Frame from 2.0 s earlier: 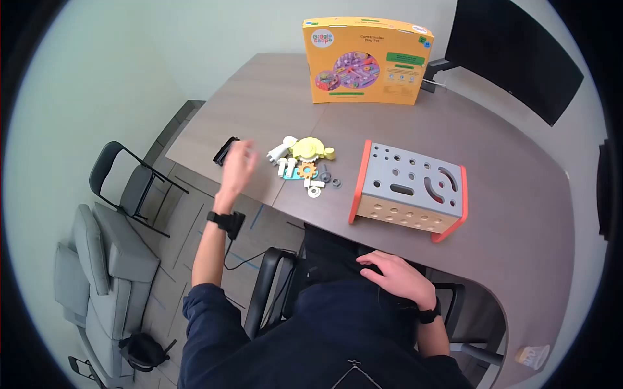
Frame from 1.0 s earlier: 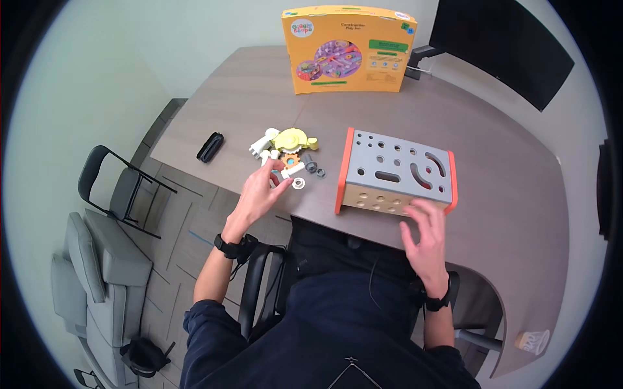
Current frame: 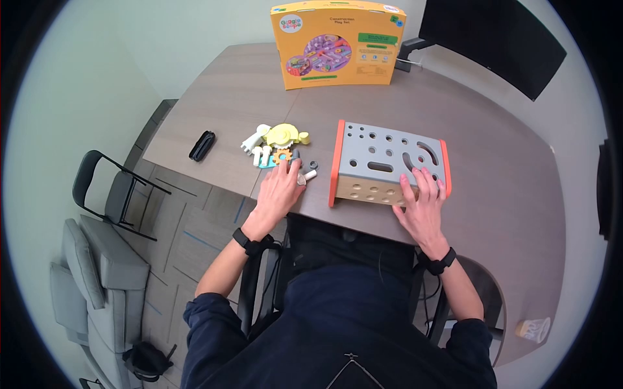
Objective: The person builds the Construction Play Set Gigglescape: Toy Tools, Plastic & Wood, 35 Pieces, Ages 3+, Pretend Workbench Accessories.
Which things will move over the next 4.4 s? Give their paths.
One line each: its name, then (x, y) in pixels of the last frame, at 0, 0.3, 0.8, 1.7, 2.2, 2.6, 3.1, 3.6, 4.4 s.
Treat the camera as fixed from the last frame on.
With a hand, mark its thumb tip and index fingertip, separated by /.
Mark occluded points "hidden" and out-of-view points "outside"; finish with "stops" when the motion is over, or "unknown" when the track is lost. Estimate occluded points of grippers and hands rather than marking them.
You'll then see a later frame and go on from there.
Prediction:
wooden toy workbench with red ends: (389, 166) (392, 160) (399, 152) (419, 180) (420, 194) (413, 189) (406, 181) stops
white toy bolt with wide collar: (309, 176) (309, 176) (309, 176) (309, 176) (309, 176) (346, 178) (340, 177) (294, 176) (336, 194)
white toy nut: (291, 178) (291, 178) (291, 178) (291, 178) (291, 178) (291, 178) (291, 178) (299, 183) (318, 194)
left hand: (302, 187)/(298, 162) (300, 192)/(297, 160) (317, 187)/(315, 145) (352, 166)/(351, 154) (377, 183)/(366, 182) (341, 165)/(343, 167) (331, 184)/(331, 173) (291, 183)/(287, 174) (331, 193)/(334, 178)
right hand: (397, 206)/(400, 175) (401, 203)/(412, 167) (425, 195)/(452, 141) (468, 233)/(494, 168) (479, 190)/(467, 171) (472, 180)/(463, 162) (478, 185)/(481, 162) (396, 212)/(390, 205) (388, 205)/(378, 195)

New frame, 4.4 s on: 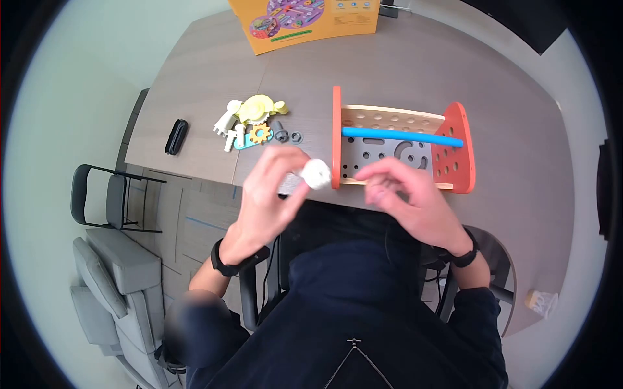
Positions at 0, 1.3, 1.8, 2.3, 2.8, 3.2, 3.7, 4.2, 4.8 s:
wooden toy workbench with red ends: (400, 145) (400, 145) (400, 145) (400, 145) (400, 145) (399, 148) (401, 159) (401, 150) (399, 147)
white toy bolt with wide collar: (315, 174) (305, 149) (312, 163) (321, 168) stops
white toy nut: (290, 184) (377, 169) (357, 159) (347, 163) (347, 165) (347, 166) (345, 172) hidden hidden
left hand: (306, 178)/(306, 162) (311, 157)/(315, 141) (312, 161)/(309, 151) (321, 166)/(315, 166) (325, 169)/(314, 166) (326, 173)/(317, 169) (316, 170)/(320, 171) (317, 172)/(321, 168) (313, 164)/(319, 170)
right hand: (375, 192)/(361, 180) (374, 176)/(363, 166) (354, 168)/(354, 161) (353, 164)/(347, 153) (350, 165)/(345, 162) (350, 172)/(350, 164) (351, 179)/(350, 169) (349, 174)/(349, 169) (347, 173)/(349, 170)

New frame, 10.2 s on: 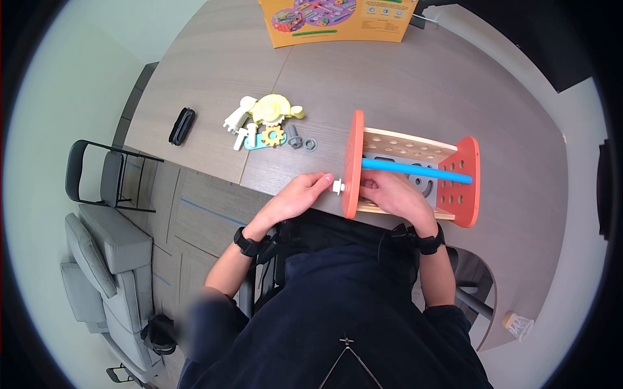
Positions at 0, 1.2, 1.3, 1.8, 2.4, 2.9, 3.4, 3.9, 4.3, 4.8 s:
wooden toy workbench with red ends: (411, 171) (411, 171) (411, 171) (411, 171) (411, 171) (411, 171) (411, 171) (411, 171) (412, 175) (434, 177)
white toy bolt with wide collar: (338, 187) (339, 186) (339, 186) (340, 187) (341, 187) (341, 186) (341, 186) (342, 187) (342, 187) (353, 176)
left hand: (334, 183)/(332, 179) (334, 180)/(335, 182) (335, 187)/(333, 182) (335, 183)/(333, 182) (339, 184)/(337, 192) (338, 189)/(335, 187) (338, 191)/(335, 184) (338, 192)/(335, 183) (337, 173)/(337, 158) (398, 163)/(370, 117)
right hand: (355, 189)/(359, 185) (355, 189)/(359, 186) (355, 190)/(359, 186) (355, 189)/(360, 185) (356, 187)/(360, 186) (353, 193)/(358, 183) (356, 192)/(359, 184) (414, 214)/(412, 200) (478, 179)/(465, 165) (501, 210)/(478, 183)

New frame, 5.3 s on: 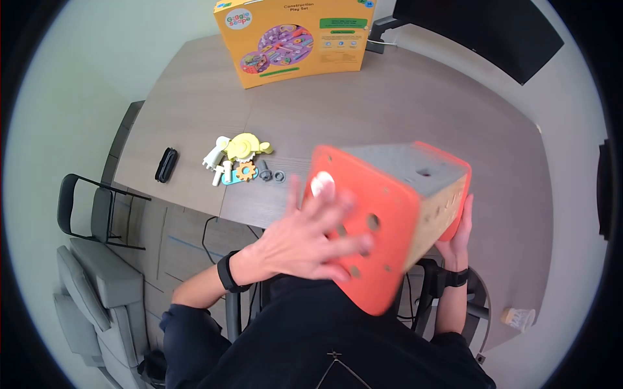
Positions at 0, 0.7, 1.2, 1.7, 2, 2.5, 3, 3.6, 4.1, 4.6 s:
wooden toy workbench with red ends: (391, 212) (361, 170) (357, 168) stops
white toy bolt with wide collar: (322, 185) (289, 140) (291, 142) stops
white toy bolt with round head: (227, 170) (227, 170) (227, 170) (227, 170) (226, 170) (255, 194) (271, 220) (296, 222) (302, 224) (333, 231)
orange toy gear: (245, 171) (245, 171) (245, 171) (245, 171) (245, 171) (245, 171) (245, 171) (244, 176) (285, 217) (332, 221)
left hand: (348, 281)/(368, 222) (278, 183)/(289, 155) (286, 187)/(289, 157) (234, 182)/(228, 173) (233, 176)/(221, 179) (245, 204)/(240, 201) (250, 186)/(234, 168) (248, 186)/(231, 166) (281, 234)/(275, 209) (319, 240)/(323, 219)
right hand: (472, 196)/(442, 180) (445, 182)/(417, 166) (431, 185)/(409, 170) (334, 238)/(329, 233) (275, 243)/(272, 237) (268, 210)/(257, 211) (276, 221)/(266, 217) (299, 224)/(289, 217) (305, 234)/(296, 212) (333, 232)/(332, 205)

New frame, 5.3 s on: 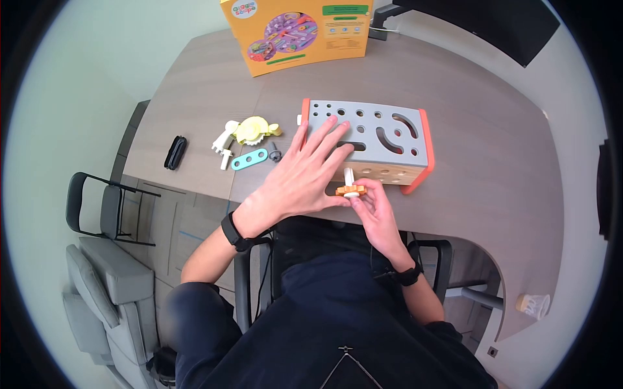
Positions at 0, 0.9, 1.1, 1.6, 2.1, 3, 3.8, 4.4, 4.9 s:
wooden toy workbench with red ends: (366, 143) (366, 143) (366, 143) (365, 138) (365, 136) (381, 142) (355, 181) stops
white toy bolt with wide collar: (299, 120) (299, 120) (299, 120) (297, 118) (297, 117) (361, 86) (340, 145) stops
white toy nut: hidden hidden hidden hidden hidden (361, 79) (340, 139) stops
white toy bolt with round head: (349, 185) (349, 178) (350, 178) (353, 173) (349, 172) (408, 121) (376, 171) stops
orange toy gear: (350, 191) (350, 175) (351, 174) (353, 168) (351, 164) hidden hidden hidden hidden
gray toy bolt: (275, 153) (275, 153) (275, 153) (275, 153) (275, 153) (275, 153) (275, 153) (275, 153) (287, 160)
left hand: (348, 200)/(347, 148) (345, 181)/(341, 150) (345, 181)/(340, 151) (348, 173)/(340, 147) (339, 169)/(345, 141) (321, 171)/(317, 138) (326, 204)/(324, 173) (281, 163)/(281, 145) (293, 166)/(292, 154)
right hand: (352, 199)/(352, 183) (354, 184)/(357, 169) (355, 183)/(358, 168) (358, 178)/(361, 164) (381, 181)/(386, 148) (417, 176)/(406, 156) (387, 209)/(376, 213) (395, 205)/(386, 195) (411, 187)/(404, 172)

